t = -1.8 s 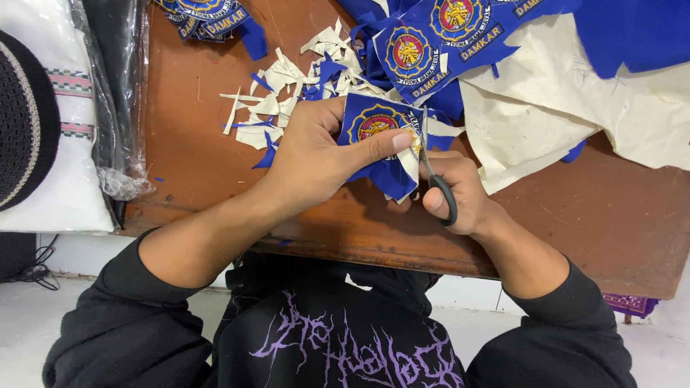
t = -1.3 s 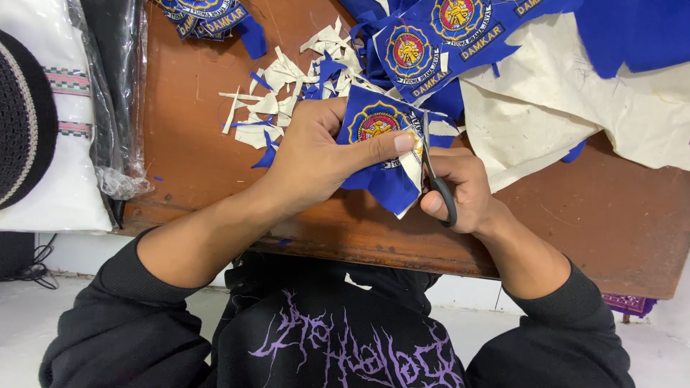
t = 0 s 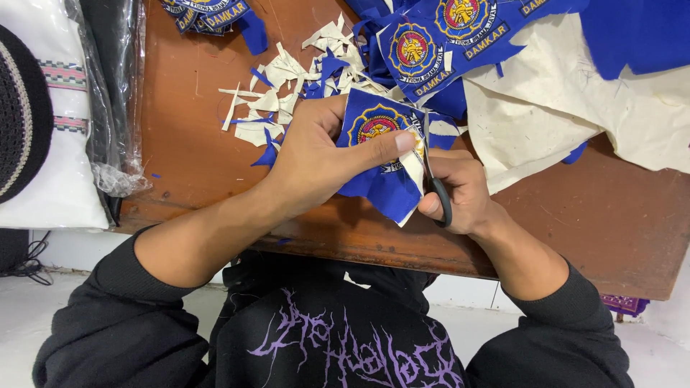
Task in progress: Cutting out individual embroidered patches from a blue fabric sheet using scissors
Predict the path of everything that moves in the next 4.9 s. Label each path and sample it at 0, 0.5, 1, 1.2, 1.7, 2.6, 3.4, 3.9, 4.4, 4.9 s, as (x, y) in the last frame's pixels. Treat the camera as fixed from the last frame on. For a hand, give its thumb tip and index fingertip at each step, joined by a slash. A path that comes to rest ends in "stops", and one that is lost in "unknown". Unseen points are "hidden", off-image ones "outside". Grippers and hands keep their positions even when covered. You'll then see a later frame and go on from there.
left hand: (409, 137)/(387, 143) (403, 133)/(390, 135) (401, 126)/(394, 135) (400, 127)/(390, 139) (412, 140)/(396, 132) (405, 131)/(371, 148) (405, 132)/(365, 155) (403, 126)/(370, 151) (403, 125)/(378, 150) (402, 126)/(360, 155)
right hand: (425, 202)/(416, 194) (410, 207)/(408, 194) (421, 201)/(416, 196) (417, 204)/(413, 198) (408, 195)/(420, 190) (426, 200)/(427, 202) (424, 205)/(423, 200) (425, 204)/(420, 207) (427, 201)/(413, 202) (425, 202)/(413, 207)

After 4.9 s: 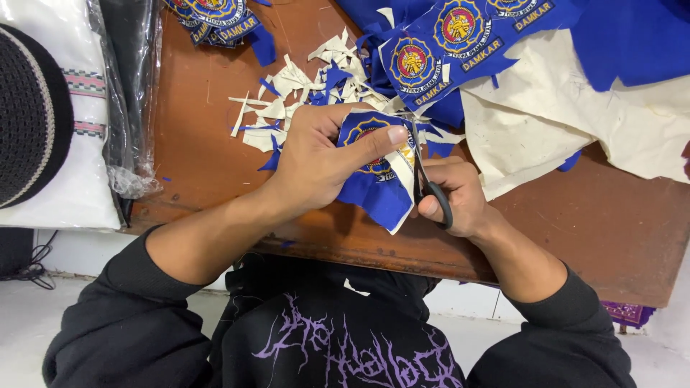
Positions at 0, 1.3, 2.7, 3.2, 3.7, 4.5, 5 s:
black-handled scissors: (418, 168) (419, 168) (420, 170) (423, 171) (425, 180) stops
blue embroidered DAMKAR patch: (376, 157) (378, 162) (370, 158) (371, 159) (375, 169) (376, 174) (377, 176)
left hand: (402, 132)/(362, 159) (406, 134)/(370, 163) (400, 131)/(368, 154) (400, 132)/(378, 153) (402, 145)/(395, 156) (404, 151)/(403, 157) (403, 152)/(400, 159)
right hand: (424, 204)/(413, 211) (426, 206)/(416, 212) (423, 207)/(425, 209) (428, 206)/(434, 217) (428, 221)/(426, 217) (432, 223)/(436, 223) (432, 224)/(432, 224)

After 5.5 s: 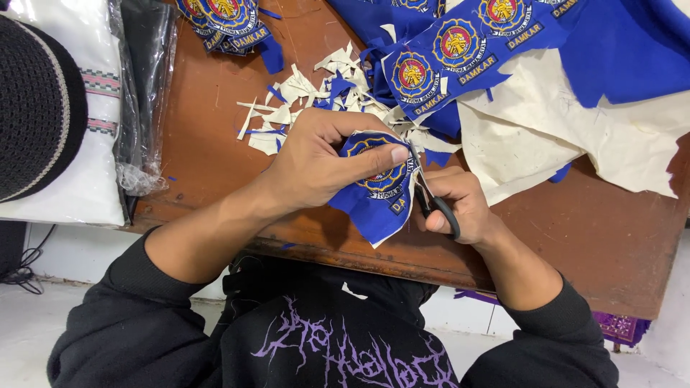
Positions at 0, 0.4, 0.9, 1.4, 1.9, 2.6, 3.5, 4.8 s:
black-handled scissors: (424, 186) (425, 187) (423, 187) (421, 184) (456, 145) (463, 154) (462, 151) (462, 170)
blue embroidered DAMKAR patch: (376, 177) (379, 179) (380, 181) (379, 180) (384, 166) (388, 178) (398, 140) (390, 151)
left hand: (404, 153)/(402, 163) (408, 156)/(402, 169) (409, 158)/(398, 172) (407, 155)/(404, 165) (404, 142)/(399, 151) (414, 159)/(408, 164) (403, 123)/(379, 95) (414, 158)/(412, 142)
right hand: (427, 223)/(431, 224) (430, 225)/(424, 224) (429, 223)/(423, 225) (425, 221)/(426, 217) (441, 166)/(429, 187) (412, 168)/(416, 164) (412, 166)/(410, 170) (422, 163)/(429, 161)

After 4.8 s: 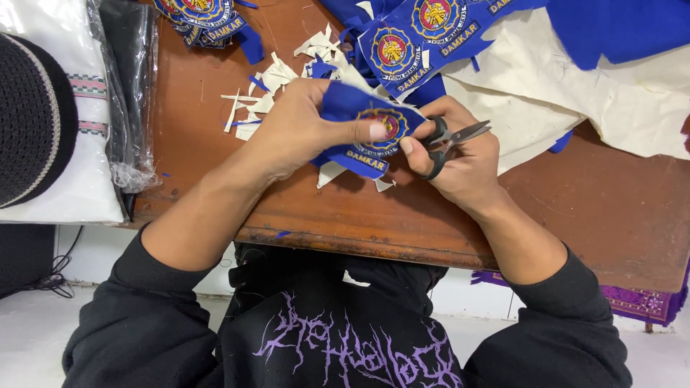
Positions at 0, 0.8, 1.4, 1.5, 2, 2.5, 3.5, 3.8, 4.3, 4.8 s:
black-handled scissors: (446, 143) (425, 134) (413, 145) (413, 143) (413, 144) (412, 146) (407, 151) (409, 155) (409, 156) (420, 172)
blue embroidered DAMKAR patch: (370, 129) (374, 142) (371, 149) (371, 149) (375, 152) (373, 153) (364, 154) (366, 161) stops
left hand: (390, 133)/(390, 118) (383, 127)/(383, 120) (383, 133)/(381, 134) (385, 133)/(383, 134) (390, 134)/(396, 134) (384, 132)/(391, 133) (380, 131)/(386, 131) (380, 136)/(390, 136) (376, 138)/(386, 138) (374, 132)/(383, 132)
right hand: (405, 140)/(413, 138) (408, 134)/(416, 141) (393, 167)/(429, 177) (394, 166)/(430, 178) (408, 164)/(434, 176) (412, 167)/(433, 182) (387, 182)/(421, 183) (388, 181)/(426, 183) (385, 186)/(423, 188) (410, 189)/(425, 204)

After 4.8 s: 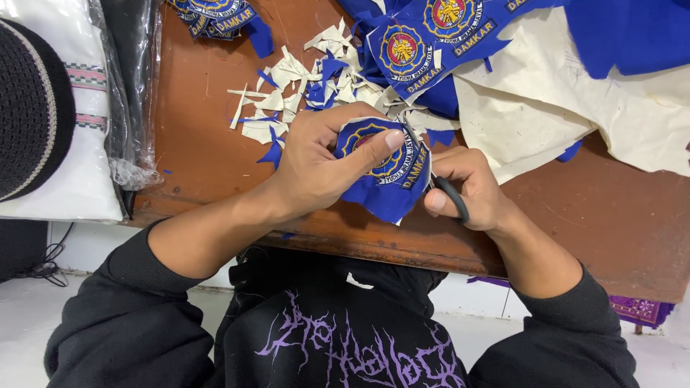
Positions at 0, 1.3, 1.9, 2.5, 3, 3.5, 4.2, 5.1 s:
right hand: (424, 195)/(436, 210) (427, 198)/(427, 216) (444, 200)/(426, 213) (421, 204)/(435, 208) (414, 203)/(435, 207) (411, 202)/(420, 208) (415, 206)/(418, 211) (411, 203)/(429, 215)

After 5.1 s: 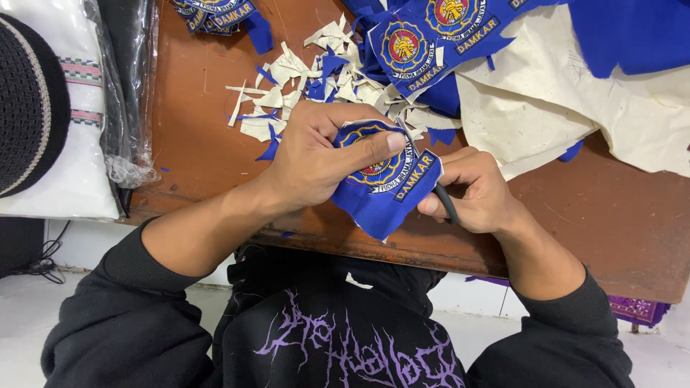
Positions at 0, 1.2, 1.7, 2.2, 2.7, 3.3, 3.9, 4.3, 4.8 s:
left hand: (396, 132)/(401, 138) (396, 134)/(401, 138) (395, 134)/(401, 136) (392, 132)/(398, 134) (394, 135)/(400, 137) (392, 138)/(397, 141) (394, 146)/(398, 149) (395, 146)/(398, 151) (395, 139)/(399, 143)
right hand: (412, 201)/(430, 213) (412, 204)/(417, 208) (411, 200)/(415, 206) (417, 197)/(421, 205) (408, 200)/(413, 204) (411, 201)/(431, 214) (411, 203)/(414, 210) (407, 206)/(414, 213) (400, 199)/(424, 200)

